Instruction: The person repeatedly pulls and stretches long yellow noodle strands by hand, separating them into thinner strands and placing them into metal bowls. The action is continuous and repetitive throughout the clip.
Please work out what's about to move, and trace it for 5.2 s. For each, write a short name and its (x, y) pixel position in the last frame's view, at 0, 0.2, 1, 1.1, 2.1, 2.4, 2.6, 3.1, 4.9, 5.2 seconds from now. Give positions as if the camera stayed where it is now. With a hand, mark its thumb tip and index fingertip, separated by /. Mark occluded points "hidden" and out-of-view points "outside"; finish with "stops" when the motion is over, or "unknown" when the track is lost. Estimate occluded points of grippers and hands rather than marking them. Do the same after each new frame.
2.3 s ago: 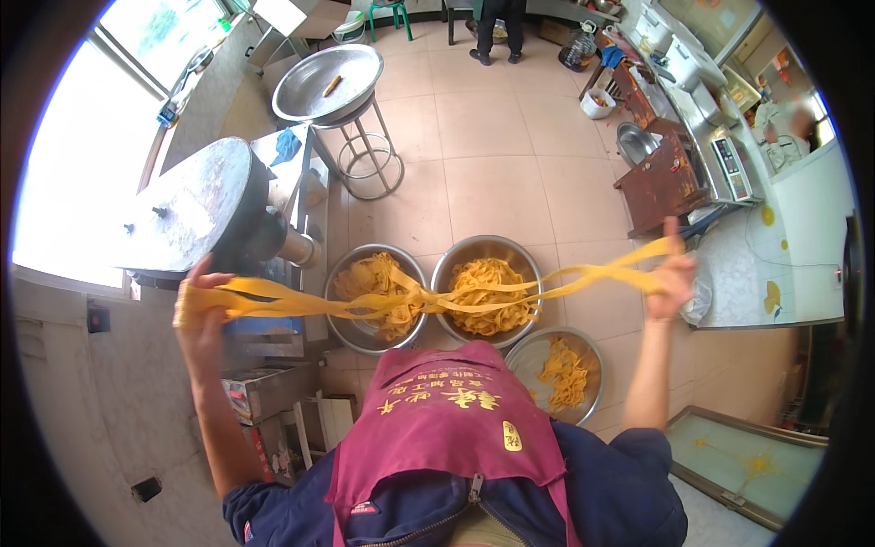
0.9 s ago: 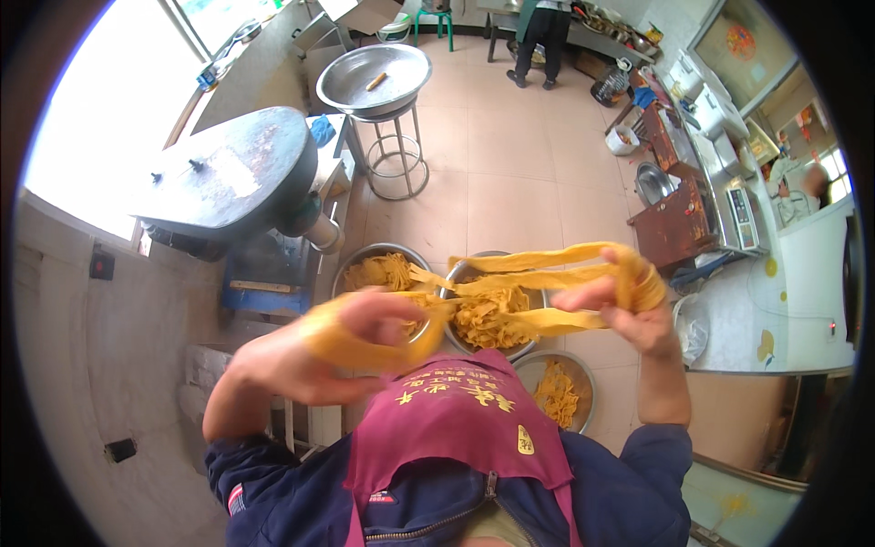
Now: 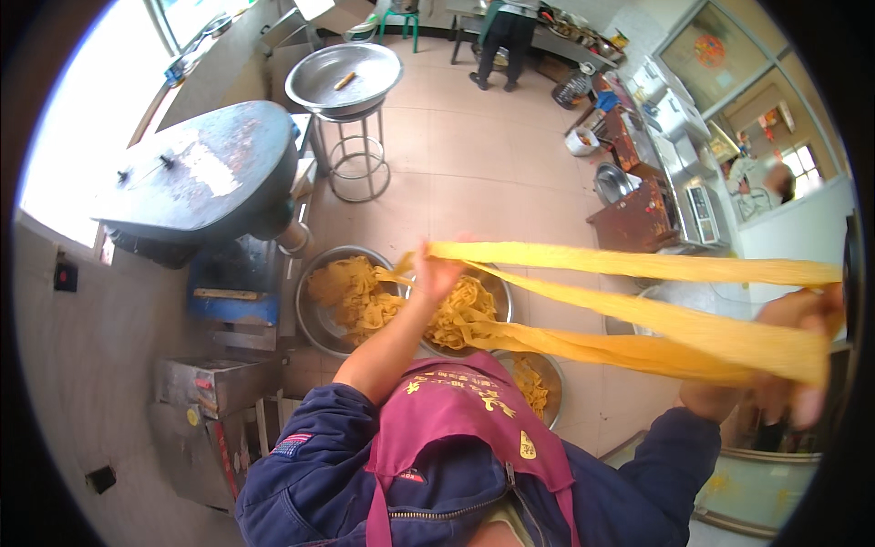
long yellow noodle strands: (629, 304) (609, 243) (444, 285) (453, 293) (456, 252) (442, 263) (453, 172) (500, 210) (543, 300) (559, 259)
left hand: (423, 236)/(460, 234) (369, 238)/(384, 228) (475, 302)/(486, 293) (484, 317)/(493, 309) (309, 241)/(320, 228) (380, 280)/(385, 142) (498, 200)/(478, 46) (537, 240)/(560, 160) (133, 240)/(106, 182) (483, 200)/(520, 133)

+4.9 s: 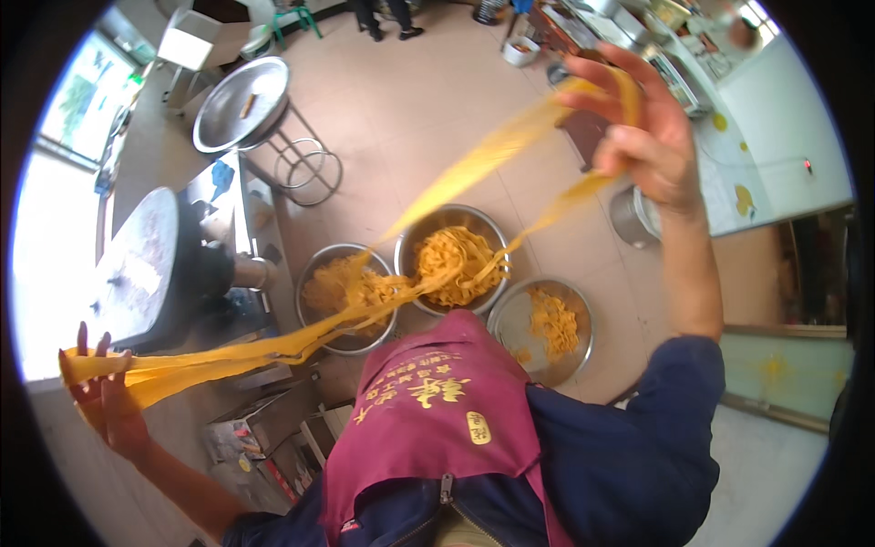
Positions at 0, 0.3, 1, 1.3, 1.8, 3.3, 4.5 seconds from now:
long yellow noodle strands: (369, 308) (311, 277) (375, 295) (360, 303) (306, 338) (475, 188) (396, 307)
left hand: (101, 369)/(70, 341) (211, 257)/(202, 166) (84, 368)/(78, 339) (80, 388)/(71, 365) (162, 414)/(150, 369) (292, 299)/(292, 293) (404, 324)/(404, 305)
right hand: (627, 133)/(604, 48) (365, 254)/(276, 241) (732, 144)/(725, 102) (725, 122)/(721, 95) (639, 152)/(621, 46) unknown

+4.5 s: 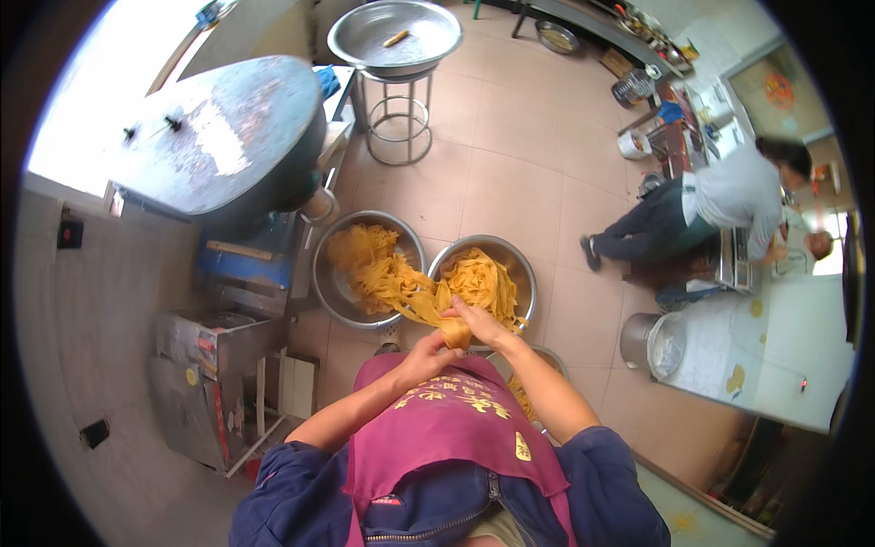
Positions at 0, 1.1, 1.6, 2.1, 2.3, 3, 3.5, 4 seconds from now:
long yellow noodle strands: (454, 330) (435, 343) (503, 329) (486, 296) (448, 289) (551, 283) (553, 331) (553, 361)
left hand: (457, 351)/(465, 333) (349, 293)/(381, 289) (402, 283)/(409, 281) (336, 285)/(353, 269) (343, 327)/(351, 249) (560, 307)/(584, 246) (469, 271)/(470, 275) (84, 265)/(61, 243)
right hand: (453, 301)/(447, 316) (548, 472)/(513, 449) unknown

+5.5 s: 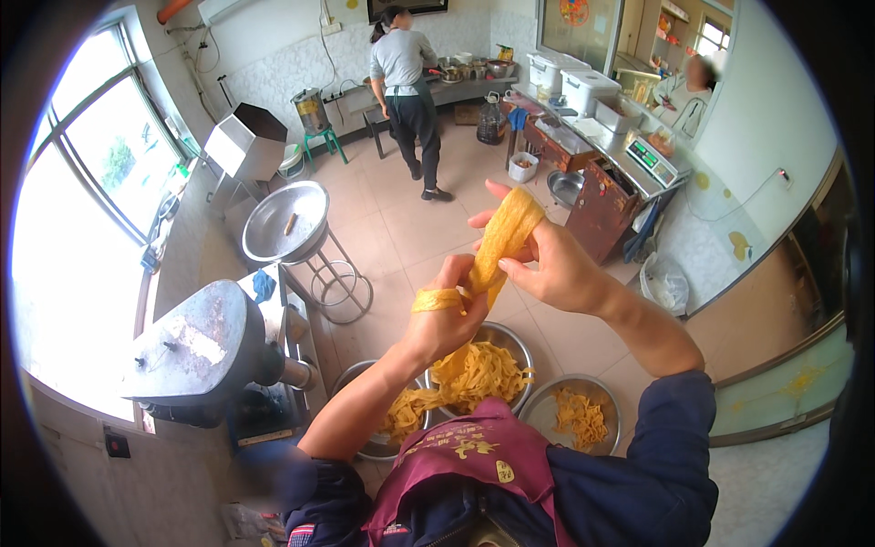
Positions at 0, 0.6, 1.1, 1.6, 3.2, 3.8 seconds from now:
long yellow noodle strands: (495, 249) (490, 262) (492, 288) (450, 317) (415, 397) (381, 344)
left hand: (487, 295)/(476, 266) (464, 299)/(475, 267) (470, 323)/(491, 303) (313, 340)/(335, 286) (71, 447)/(58, 437) (316, 380)/(306, 317)
right hand: (507, 263)/(491, 186) (518, 254)/(497, 182) (511, 234)/(488, 213) (575, 249)/(560, 256) unknown

